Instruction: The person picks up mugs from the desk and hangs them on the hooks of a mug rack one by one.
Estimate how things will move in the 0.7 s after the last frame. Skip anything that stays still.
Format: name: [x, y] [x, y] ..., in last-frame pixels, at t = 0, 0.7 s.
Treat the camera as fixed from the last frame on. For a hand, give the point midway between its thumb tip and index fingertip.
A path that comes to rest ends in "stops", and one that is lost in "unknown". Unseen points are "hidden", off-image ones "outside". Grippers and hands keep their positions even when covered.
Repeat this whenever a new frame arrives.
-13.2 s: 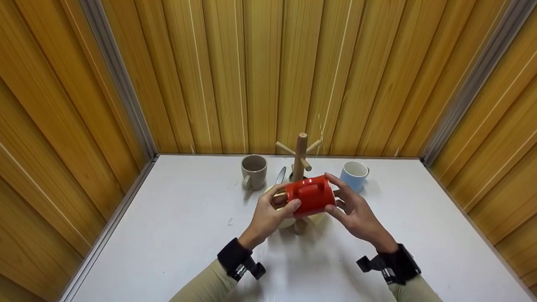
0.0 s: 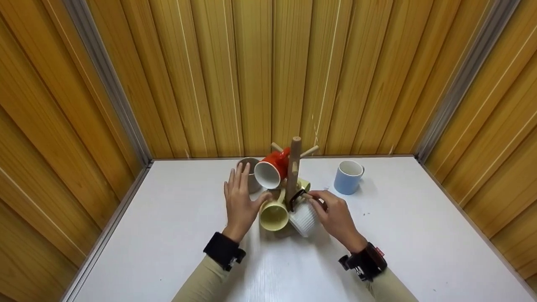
left hand: [265, 183] [257, 198]
right hand: [313, 200] [346, 172]

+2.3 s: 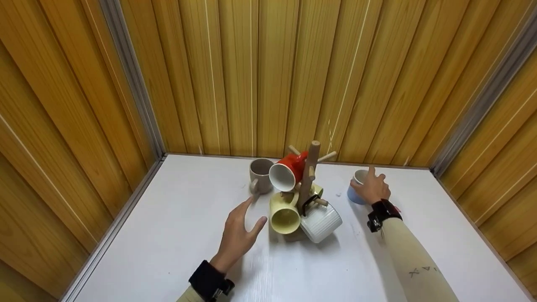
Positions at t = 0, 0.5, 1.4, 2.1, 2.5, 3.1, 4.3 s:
light blue mug: [358, 187] [362, 187] [365, 188] [356, 201] [342, 210] [324, 223] [322, 206]
left hand: [263, 210] [268, 209] [277, 213] [293, 218] [304, 220] [314, 220] [315, 209]
right hand: [366, 177] [371, 181] [376, 192] [370, 210] [358, 218] [341, 230] [338, 210]

